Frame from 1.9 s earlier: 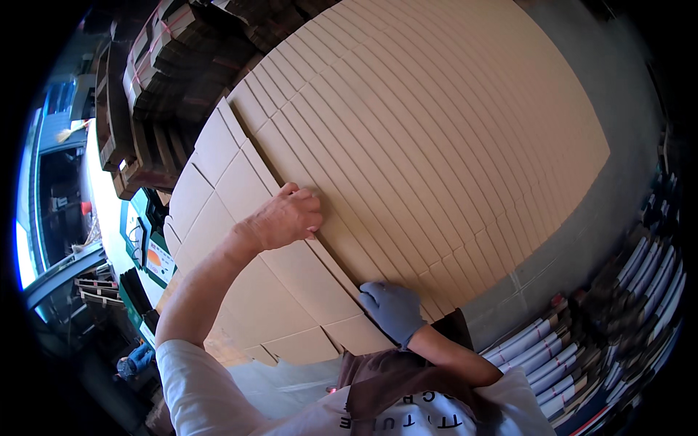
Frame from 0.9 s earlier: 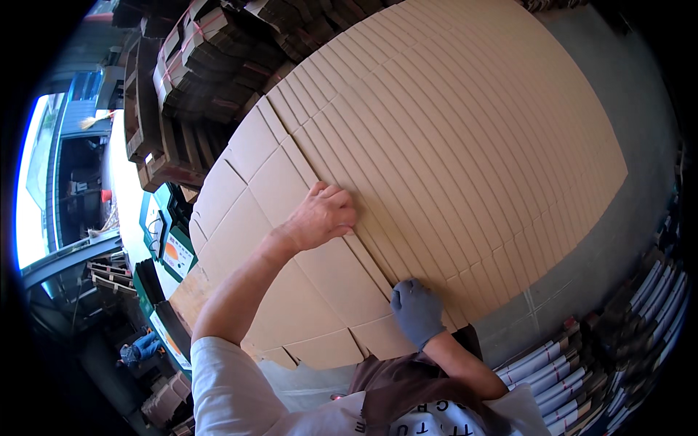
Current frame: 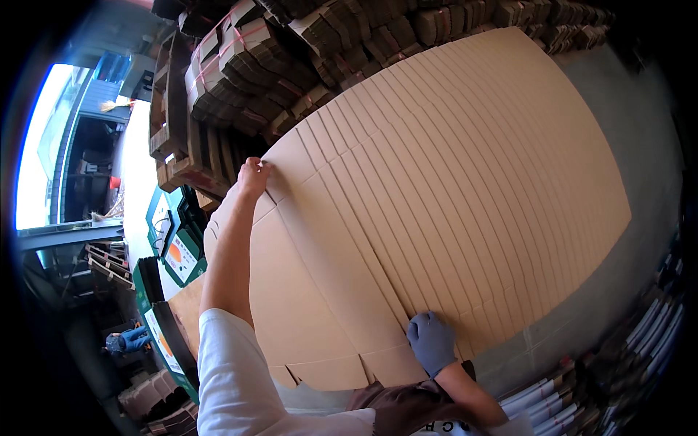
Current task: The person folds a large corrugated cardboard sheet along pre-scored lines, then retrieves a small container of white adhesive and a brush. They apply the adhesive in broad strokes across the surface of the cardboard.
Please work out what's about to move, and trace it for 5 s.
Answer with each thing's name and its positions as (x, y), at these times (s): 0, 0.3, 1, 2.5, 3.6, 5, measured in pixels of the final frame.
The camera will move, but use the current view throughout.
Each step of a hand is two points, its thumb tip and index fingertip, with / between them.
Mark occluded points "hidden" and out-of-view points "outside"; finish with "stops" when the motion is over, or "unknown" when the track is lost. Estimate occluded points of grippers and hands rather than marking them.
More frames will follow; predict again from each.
left hand: (270, 164)/(258, 161) (269, 159)/(265, 170) (270, 154)/(265, 163) (381, 297)/(386, 286) stops
right hand: (411, 324)/(417, 325) (411, 326)/(417, 328) (410, 327)/(415, 329) (426, 345)/(430, 345) (423, 369)/(430, 373) (427, 376)/(431, 380)

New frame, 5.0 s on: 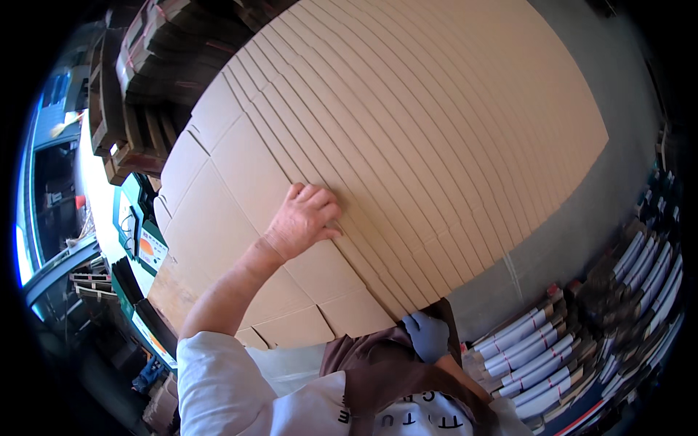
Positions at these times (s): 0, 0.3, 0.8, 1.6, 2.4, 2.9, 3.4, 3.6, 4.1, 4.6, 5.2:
top die-cut brown cardboard sheet: (234, 238) (229, 239) (217, 255) (242, 268) (242, 267) (243, 252) (242, 247) stops
left hand: (333, 236)/(333, 217) (336, 237)/(335, 218) (343, 234)/(341, 213) (263, 325)/(266, 327) (260, 320)/(264, 316) (255, 324)/(258, 321) stops
right hand: (406, 318)/(412, 322) (405, 324)/(415, 330) (409, 318)/(415, 324) (413, 294)/(422, 300) (417, 290)/(425, 296) (411, 293)/(422, 296) stops

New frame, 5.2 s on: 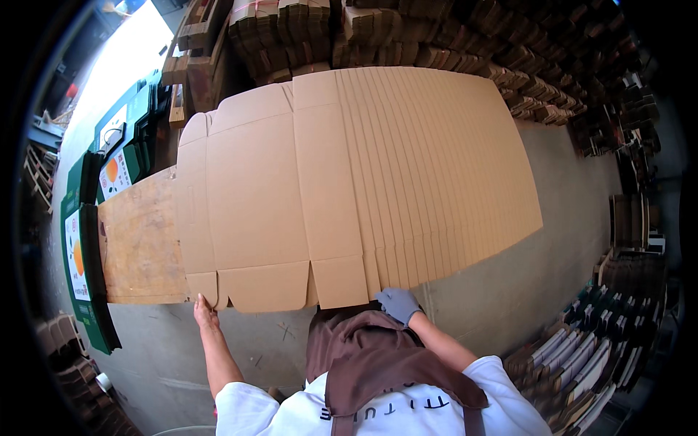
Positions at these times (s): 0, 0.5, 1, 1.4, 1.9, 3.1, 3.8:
left hand: (197, 292)/(199, 291) (196, 294)/(198, 294) (199, 296)/(203, 300) (200, 296)/(204, 300) (201, 294)/(195, 296) (327, 224)/(330, 205) (641, 376)/(626, 393)
right hand: (378, 295)/(385, 303) (363, 240)/(365, 231) (359, 242)/(364, 229) (361, 242)/(363, 228) (361, 241)/(363, 228) (397, 285)/(397, 276) (503, 313)/(501, 311)

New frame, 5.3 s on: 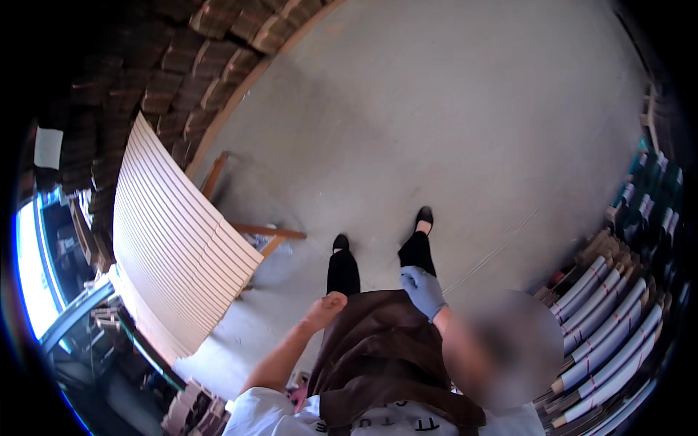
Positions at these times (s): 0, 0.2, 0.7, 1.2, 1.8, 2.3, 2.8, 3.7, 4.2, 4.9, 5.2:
glue brush: hidden hidden hidden hidden (241, 249) (296, 287) (297, 290) (308, 330) (343, 320) (301, 357) (212, 324)
green bowl of white glue with plastic wrap: hidden hidden hidden (280, 249) (280, 249) (280, 249) (280, 249) (280, 243) (299, 300) (168, 349) (142, 294)
small cardboard scrap: hidden hidden hidden hidden (237, 244) (290, 275) (294, 276) (273, 262) (273, 262) hidden hidden
left hand: (345, 308)/(345, 304) (349, 343)/(348, 337) (303, 376)/(309, 375) (266, 289)/(262, 283) (253, 260)/(250, 261) (288, 288)/(289, 288) (288, 275)/(288, 275) (269, 237)/(269, 234) (298, 302)/(299, 296) (190, 324)/(191, 316) (163, 283)/(164, 277)
right hand: (403, 278)/(404, 273) (408, 286)/(410, 280) (340, 325)/(341, 321) (315, 317)/(317, 313) (303, 293)/(304, 291) (302, 289)/(303, 291) (300, 296)/(304, 298) (307, 333)/(306, 335) (338, 330)/(343, 325) (314, 378)/(315, 364) (224, 352)/(225, 329)

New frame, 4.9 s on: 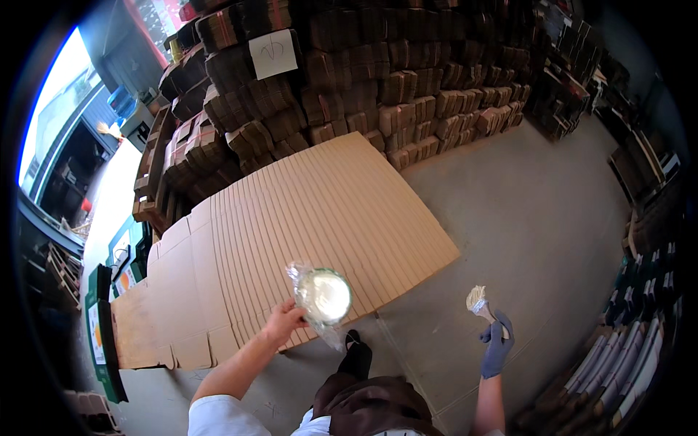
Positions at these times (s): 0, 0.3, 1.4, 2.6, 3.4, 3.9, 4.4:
glue brush: (483, 310) (454, 256) (272, 235) (294, 233) (325, 196) (340, 178) (361, 171)
green bowl of white glue with plastic wrap: (325, 295) (271, 245) (264, 238) stops
left hand: (303, 310)/(308, 304) (262, 266)/(265, 262) (266, 264)/(272, 261) (264, 288)/(272, 284) (333, 264)/(324, 248) (332, 272)/(323, 256) (316, 115)/(315, 102)
right hand: (494, 324)/(493, 314) (472, 267)/(467, 258) (279, 240)/(272, 239) (309, 220)/(301, 225) (333, 208)/(329, 197) (340, 190)/(336, 183) (368, 182)/(364, 169)

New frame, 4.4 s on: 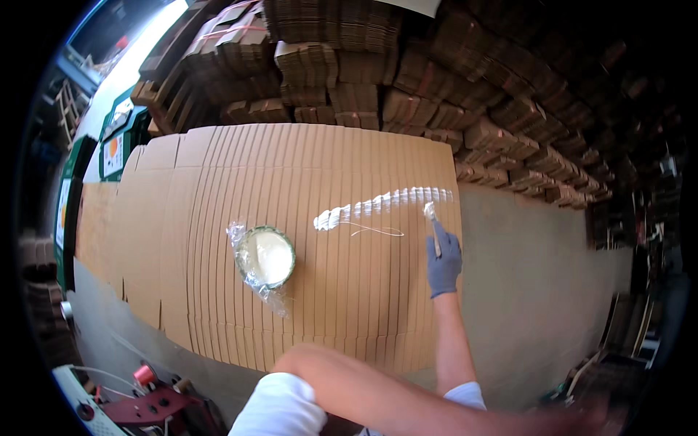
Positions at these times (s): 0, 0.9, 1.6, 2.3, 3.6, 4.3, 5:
glue brush: (433, 221) (311, 240) (460, 265) (389, 323) (389, 259) (437, 197) (426, 231)
left hand: (477, 293)/(494, 225) (308, 316)/(313, 301) unknown
right hand: (432, 241)/(439, 222) (317, 257)/(312, 245) (450, 266)/(445, 270) (407, 331)/(411, 322) (417, 262)/(416, 261) (432, 206)/(431, 202) (435, 235)/(430, 237)

